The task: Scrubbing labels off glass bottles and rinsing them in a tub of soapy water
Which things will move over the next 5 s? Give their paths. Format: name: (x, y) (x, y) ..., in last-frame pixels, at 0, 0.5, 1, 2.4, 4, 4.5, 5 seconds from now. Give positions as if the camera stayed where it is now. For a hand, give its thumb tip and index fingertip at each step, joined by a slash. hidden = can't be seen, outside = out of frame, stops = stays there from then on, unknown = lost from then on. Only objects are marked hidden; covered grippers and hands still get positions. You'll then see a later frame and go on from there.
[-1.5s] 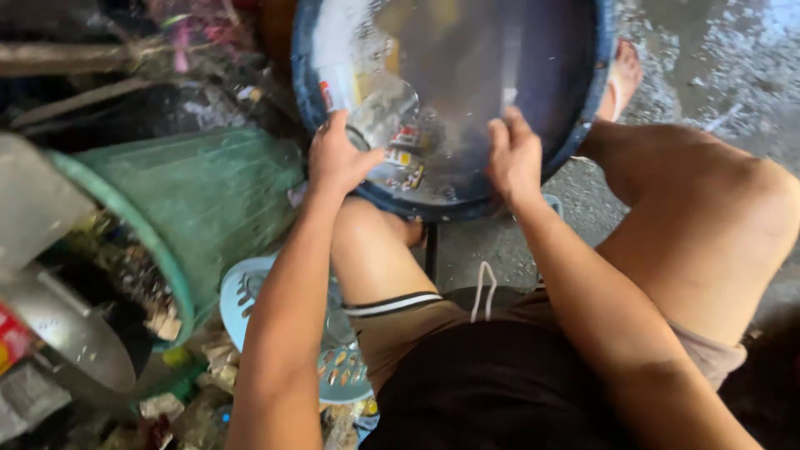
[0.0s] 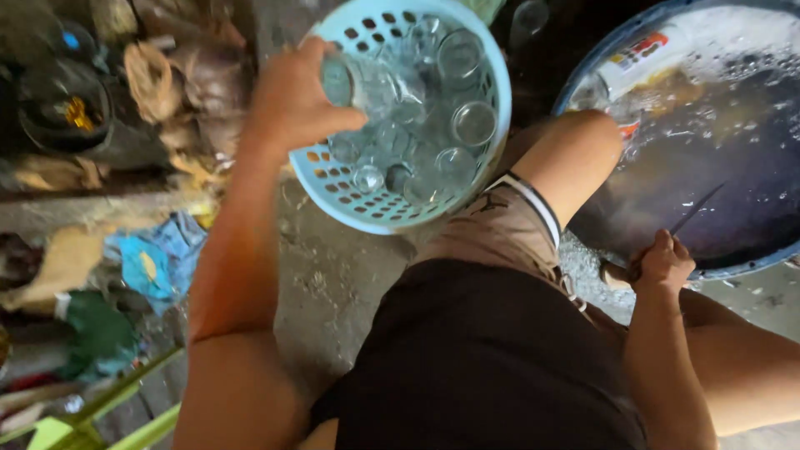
kitchen knife: (685, 219) (678, 227) (677, 228) (695, 227) hidden hidden outside
clear glass jar: (360, 85) (374, 188) (376, 190) (382, 176) hidden hidden hidden
left hand: (361, 122)/(337, 62) (385, 215)/(361, 191) (387, 220)/(361, 186) (408, 214)/(391, 178) outside (651, 120)/(652, 90) (617, 160)/(599, 161)
right hand: (662, 232)/(652, 244) (657, 245)/(652, 254) (655, 246)/(647, 254) (665, 232)/(654, 235) outside outside outside

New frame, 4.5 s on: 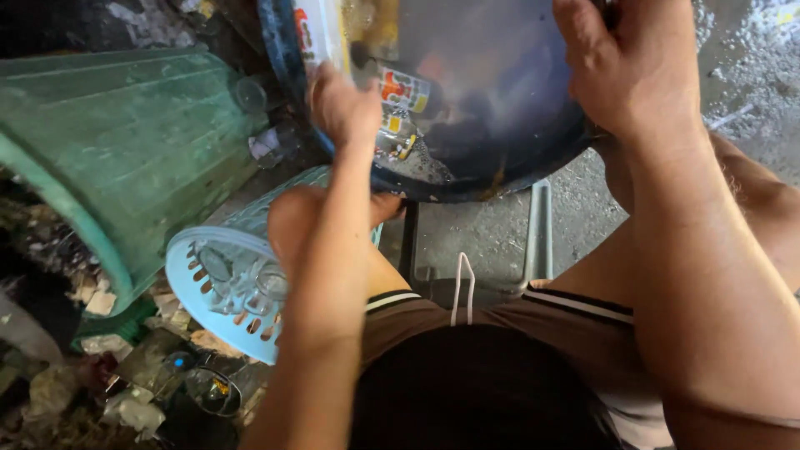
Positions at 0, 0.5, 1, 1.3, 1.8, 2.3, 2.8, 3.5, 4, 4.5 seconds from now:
kitchen knife: hidden (600, 2) outside outside outside outside (514, 140) (390, 229) (237, 298) (333, 244)
glass jar with a red and yellow label: (394, 135) (391, 128) (488, 107) (502, 80) (505, 89) (509, 73) (375, 88) (308, 225) (317, 233) (310, 238)
left hand: (373, 79)/(336, 70) (403, 126)/(394, 146) (511, 101)/(498, 62) (506, 122)/(472, 76) (521, 118)/(479, 75) (516, 96)/(482, 58) (370, 143)/(322, 53) (309, 273)/(253, 218) (313, 280)/(264, 240) (314, 281)/(260, 244)
right hand: outside/(587, 7) (569, 12)/(588, 28) (573, 16)/outside (585, 11)/outside (579, 17)/outside (573, 18)/outside (506, 165)/(505, 191) (386, 259)/(395, 234) (314, 355)/(311, 320) (345, 283)/(344, 250)

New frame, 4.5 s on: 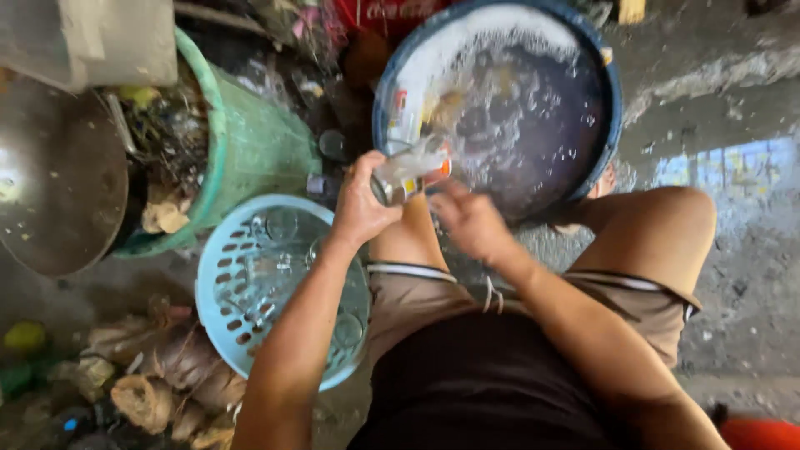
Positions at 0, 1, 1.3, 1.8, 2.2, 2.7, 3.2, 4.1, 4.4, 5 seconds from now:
kitchen knife: (431, 175) (373, 173) (426, 180) (434, 170) (372, 179) (391, 175) (370, 166) (427, 171) (427, 162) (432, 155)
glass jar with a red and yellow label: (414, 171) (408, 177) (404, 183) (404, 181) (409, 181) (406, 180) (403, 177) (400, 178) (400, 176) (397, 170)
left hand: (406, 204)/(385, 159) (399, 213)/(372, 171) (399, 218)/(373, 178) (399, 217)/(375, 174) (397, 215)/(374, 170) (398, 217)/(374, 172) (395, 215)/(371, 171) (397, 212)/(370, 173) (403, 213)/(374, 171) (397, 201)/(367, 167)
right hand: (431, 206)/(432, 189) (411, 214)/(403, 206) (422, 208)/(421, 207) (438, 210)/(435, 192) (397, 239)/(394, 209) (412, 232)/(410, 202) (406, 234)/(400, 206) (422, 208)/(422, 190) (441, 196)/(443, 175) (431, 204)/(432, 185)

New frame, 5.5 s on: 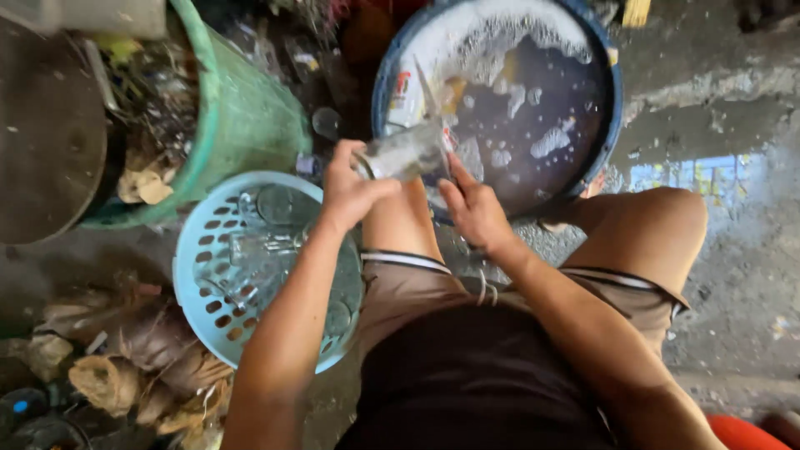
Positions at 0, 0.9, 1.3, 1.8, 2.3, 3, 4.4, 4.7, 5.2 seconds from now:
kitchen knife: (438, 127) (535, 173) (506, 140) (432, 126) (388, 146) (444, 161) (457, 142) (437, 131) (420, 156)
glass jar with a red and yellow label: (402, 153) (475, 115) (483, 117) (439, 127) (402, 156) (393, 156) (386, 154) (394, 156) (386, 155)
left hand: (399, 185)/(368, 147) (469, 137)/(462, 102) (474, 132)/(459, 102) (427, 162)/(407, 112) (391, 194)/(367, 143) (387, 175)/(357, 145) (386, 188)/(350, 154) (397, 191)/(360, 149) (390, 190)/(352, 154)
right hand: (442, 182)/(444, 154) (512, 191)/(509, 191) (497, 180)/(499, 158) (450, 195)/(446, 155) (429, 224)/(425, 185) (470, 215)/(462, 213) (458, 175)/(463, 154) (446, 175)/(448, 153) (426, 199)/(424, 175)

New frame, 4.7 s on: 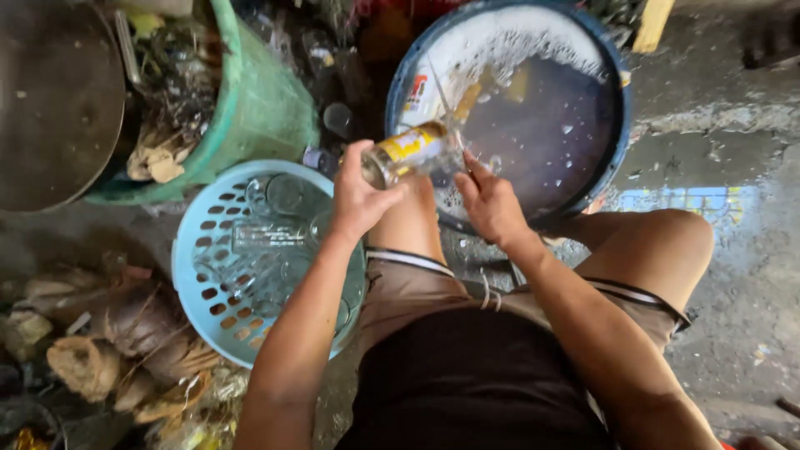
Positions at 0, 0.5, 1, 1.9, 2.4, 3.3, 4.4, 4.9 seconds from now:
kitchen knife: (452, 131) (436, 155) (439, 151) (384, 164) (385, 156) (406, 149) (390, 155) (400, 151)
glass jar with a red and yellow label: (409, 153) (401, 150) (399, 153) (400, 150) (398, 152) (408, 149) (427, 157) (430, 153)
left hand: (408, 187)/(375, 143) (401, 186)/(366, 147) (400, 187)/(368, 150) (395, 192)/(370, 148) (391, 191)/(366, 145) (402, 185)/(374, 145) (406, 189)/(398, 151) (403, 189)/(400, 160)
right hand: (458, 176)/(460, 155) (438, 197)/(437, 174) (426, 222)/(422, 205) (408, 230)/(409, 201) (414, 218)/(412, 182) (428, 211)/(426, 188) (413, 219)/(408, 184) (429, 218)/(419, 194)

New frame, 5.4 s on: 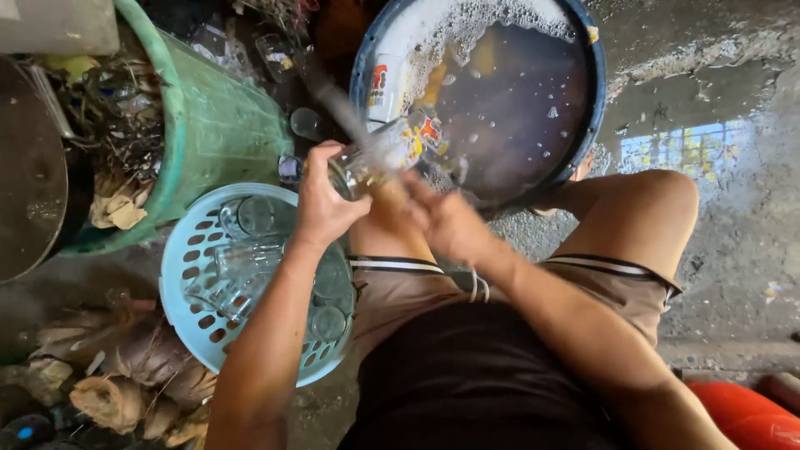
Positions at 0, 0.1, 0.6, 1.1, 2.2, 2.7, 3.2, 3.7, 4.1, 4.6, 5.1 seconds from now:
kitchen knife: (362, 140) (406, 141) (390, 144) (410, 133) (539, 124) (536, 106) (516, 133) (430, 167) (396, 160) (397, 148) (401, 134)
glass jar with a red and yellow label: (378, 157) (376, 158) (372, 148) (380, 146) (448, 82) (464, 106) (467, 59) (382, 153) (371, 155) (366, 152) (362, 152)
left hand: (366, 197)/(340, 151) (368, 201)/(338, 151) (378, 187)/(345, 150) (379, 185)/(350, 143) (454, 113)/(447, 75) (484, 93)/(465, 98) (451, 82)/(441, 25) (386, 181)/(340, 132) (372, 191)/(334, 152) (366, 184)/(330, 150) (356, 175)/(329, 152)
right hand: (407, 214)/(400, 184) (416, 181)/(411, 170) (410, 187)/(406, 165) (424, 182)/(417, 170) (516, 148)/(511, 145) (517, 130)/(517, 129) (502, 145)/(509, 149) (435, 210)/(434, 190) (403, 204)/(403, 199) (410, 193)/(410, 174) (418, 194)/(421, 165)

